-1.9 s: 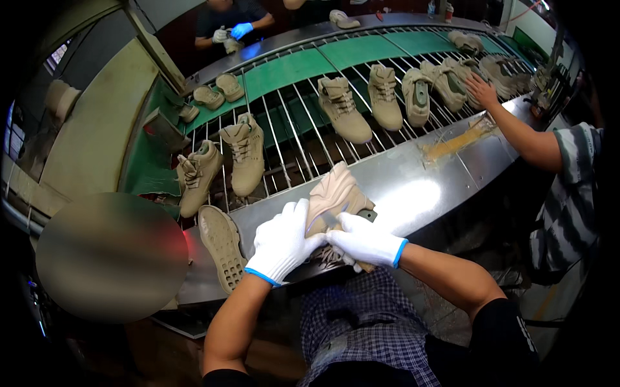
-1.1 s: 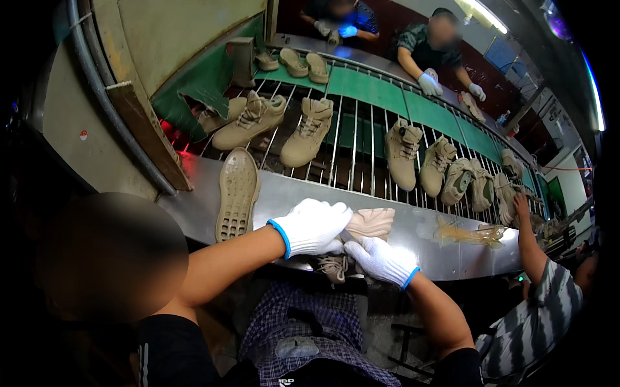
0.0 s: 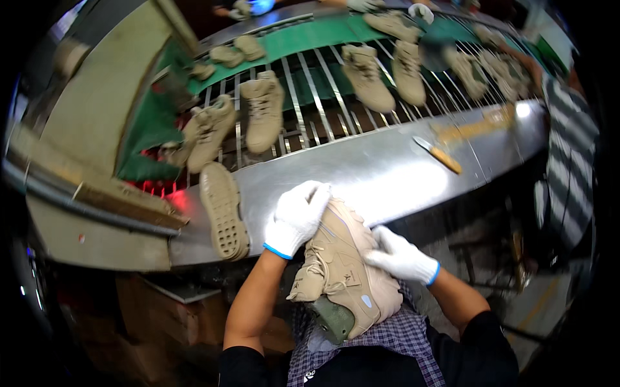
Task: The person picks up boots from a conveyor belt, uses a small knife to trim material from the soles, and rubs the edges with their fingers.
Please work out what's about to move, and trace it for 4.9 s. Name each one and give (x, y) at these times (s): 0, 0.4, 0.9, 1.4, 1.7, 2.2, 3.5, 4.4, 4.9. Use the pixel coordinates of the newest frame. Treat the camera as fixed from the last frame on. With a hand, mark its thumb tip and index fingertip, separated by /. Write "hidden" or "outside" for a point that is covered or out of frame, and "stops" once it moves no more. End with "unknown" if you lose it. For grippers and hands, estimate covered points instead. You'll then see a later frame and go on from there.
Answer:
beige sneaker with chunky pale sole: (344, 271) (345, 268) (341, 246) (467, 86) (454, 70) stops
tan high-top boot: (409, 74) (409, 74) (409, 74) (409, 74) (409, 74) (411, 71) (379, 258) (398, 269) (374, 288)
tan rubber sole: (224, 211) (224, 211) (224, 211) (224, 211) (224, 211) (224, 211) (225, 207) (353, 259) (359, 241)
left hand: (328, 187)/(325, 190) (332, 181)/(330, 186) (311, 170)/(314, 167) (294, 217)/(286, 209) (291, 221)/(281, 210) (292, 222)/(284, 217) (209, 160)/(218, 159) (342, 235)/(342, 215) (342, 250)/(352, 230)
right hand: (365, 258)/(371, 246) (350, 234)/(361, 230) (381, 277)/(362, 261) (486, 98)/(485, 96) (415, 73)/(438, 64) (424, 61)/(427, 65) (378, 288)/(372, 261) (410, 247)/(381, 257) (385, 271)/(361, 274)

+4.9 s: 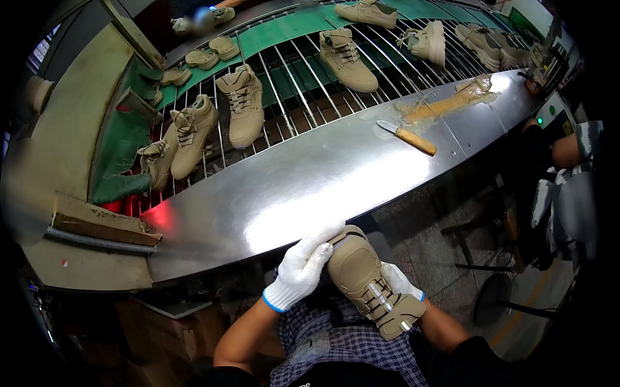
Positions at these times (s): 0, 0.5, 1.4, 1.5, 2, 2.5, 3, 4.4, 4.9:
tan high-top boot: (370, 283) (367, 287) (292, 316) (293, 322) (291, 321) (289, 321) (281, 332) (330, 313) (290, 327)
tan rubber sole: (347, 234) (346, 236) (278, 263) (272, 267) (260, 264) (268, 273) (260, 287) (313, 265) (281, 253)
left hand: (329, 246)/(337, 223) (320, 248)/(331, 229) (233, 260)/(236, 250) (232, 266)/(238, 255) (234, 259)/(244, 249) (232, 262)/(243, 253) (228, 278)/(239, 266) (313, 295)/(302, 270) (277, 258)/(283, 247)
right hand: (380, 263)/(356, 269) (375, 266)/(353, 266) (325, 301)/(317, 281) (312, 285)/(302, 266) (293, 286)/(272, 259) (311, 293)/(286, 270) (299, 302)/(270, 280) (348, 234)/(332, 223) (298, 300)/(284, 239)

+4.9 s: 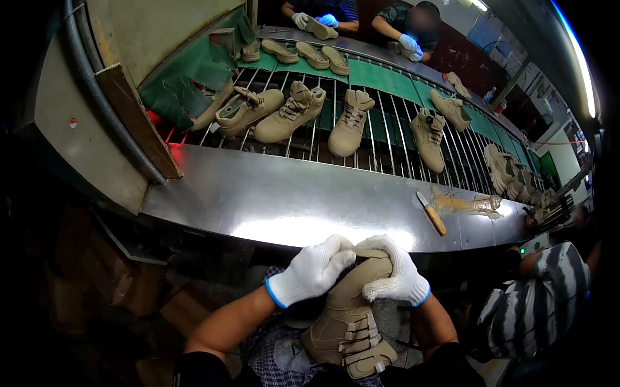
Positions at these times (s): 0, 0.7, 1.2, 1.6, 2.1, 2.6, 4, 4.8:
tan high-top boot: (351, 317) (351, 321) (350, 321) (356, 310) (333, 284) (339, 291) (332, 284) (353, 227)
tan rubber sole: (366, 253) (349, 282) (367, 266) (346, 286) (330, 307) (328, 325) (334, 305) (389, 223)
left hand: (353, 257)/(349, 251) (333, 300)/(352, 269) (332, 303)/(356, 266) (300, 302)/(299, 277) (341, 232)/(346, 248) (336, 263)/(341, 240) (325, 316)/(311, 283) (355, 272)/(336, 207)
right hand: (359, 296)/(360, 245) (376, 292)/(368, 260) (373, 287)/(369, 247) (414, 265)/(417, 236) (334, 325)/(342, 283) (325, 338)/(341, 304) (328, 318)/(350, 281) (394, 207)/(387, 178)

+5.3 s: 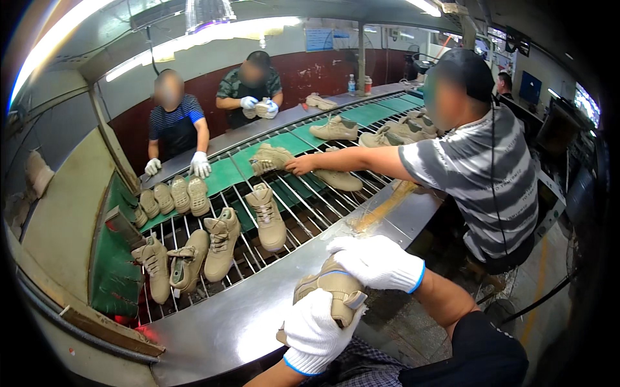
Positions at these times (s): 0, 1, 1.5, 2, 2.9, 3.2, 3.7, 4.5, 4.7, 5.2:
small wooden-handled knife: (358, 243) (358, 243) (355, 246) (265, 329) (337, 259) (321, 269) (301, 278) (276, 300) (266, 323) (287, 307)
tan high-top boot: (331, 290) (238, 286) (274, 318) (273, 307) (274, 309) (273, 319) (268, 313) (271, 314) stops
tan rubber sole: (334, 266) (238, 258) (264, 302) (264, 292) (267, 285) (280, 271) (256, 299) (264, 289) (267, 291) (270, 289)
left hand: (362, 310)/(329, 289) (228, 282)/(197, 274) (271, 346)/(247, 347) (281, 330)/(242, 311) (275, 319)/(245, 291) (289, 283)/(269, 268) (250, 339)/(223, 314) (263, 323)/(248, 299) (257, 325)/(249, 301) (284, 319)/(261, 279)
right hand: (346, 268)/(335, 256) (270, 277)/(262, 259) (362, 251)/(357, 242) (283, 336)/(286, 322) (333, 269)/(343, 260) (320, 277)/(328, 268) (303, 289)/(302, 281) (281, 319)/(292, 312) (281, 331)/(292, 319) (286, 315)/(300, 311)

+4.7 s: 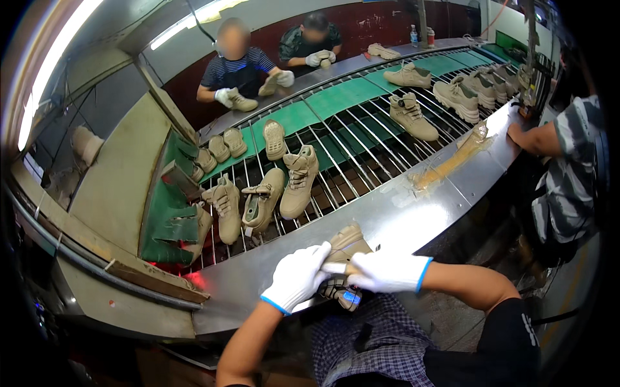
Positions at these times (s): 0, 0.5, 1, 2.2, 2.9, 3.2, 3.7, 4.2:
small wooden-handled knife: (344, 269) (365, 253) (370, 259) hidden (404, 214) stops
tan high-top boot: (344, 263) (347, 264) (340, 272) (314, 279) (311, 269) (311, 271) (294, 266) (322, 298)
tan rubber sole: (344, 235) (346, 234) (347, 237) (307, 260) (309, 246) (313, 253) (313, 240) (343, 290)
left hand: (328, 273)/(324, 245) (356, 267)/(338, 222) (354, 262)/(343, 225) (361, 319)/(357, 299) (339, 302)/(331, 273) (328, 302)/(319, 277) (304, 285)/(269, 257) (329, 335)/(341, 325)
right hand: (353, 280)/(365, 268) (360, 263)/(373, 260) (367, 270)/(378, 264) (375, 232)/(374, 213) (341, 255)/(357, 245) (325, 248)/(345, 243) (306, 262)/(297, 231) (359, 317)/(348, 299)

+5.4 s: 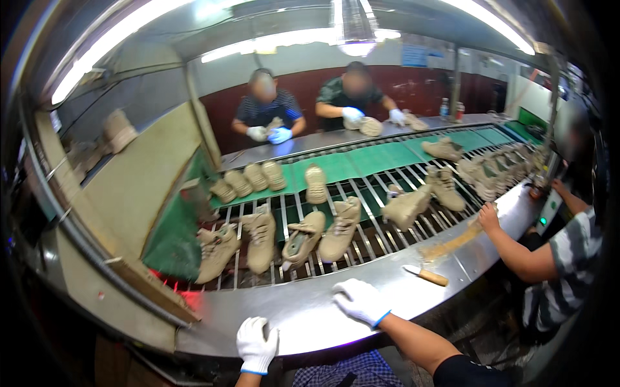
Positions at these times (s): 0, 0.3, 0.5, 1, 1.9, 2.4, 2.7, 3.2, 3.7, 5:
tan high-top boot: (445, 188) (445, 188) (445, 188) (445, 188) (446, 191) (389, 256) (361, 339) (372, 367) (390, 370) (399, 358)
tan rubber sole: (315, 184) (315, 184) (315, 184) (315, 184) (308, 187) (282, 308) (290, 320) (291, 330) (340, 356) (334, 356)
left hand: (275, 330)/(264, 324) (273, 331)/(262, 323) (269, 328)/(259, 319) (295, 216)/(288, 200) (310, 215)/(304, 198) (298, 366)/(295, 354) (287, 331)/(275, 312) (276, 289)/(285, 286) (337, 336)/(338, 324) (302, 357)/(309, 341)
right hand: (336, 297)/(336, 291) (339, 292)/(338, 285) (386, 244)/(385, 236) (421, 251)/(421, 247) (455, 183)/(460, 183) (390, 237)/(384, 239) (348, 359)/(352, 346) (399, 382)/(390, 368) (384, 347)/(361, 354) (414, 337)/(396, 337)

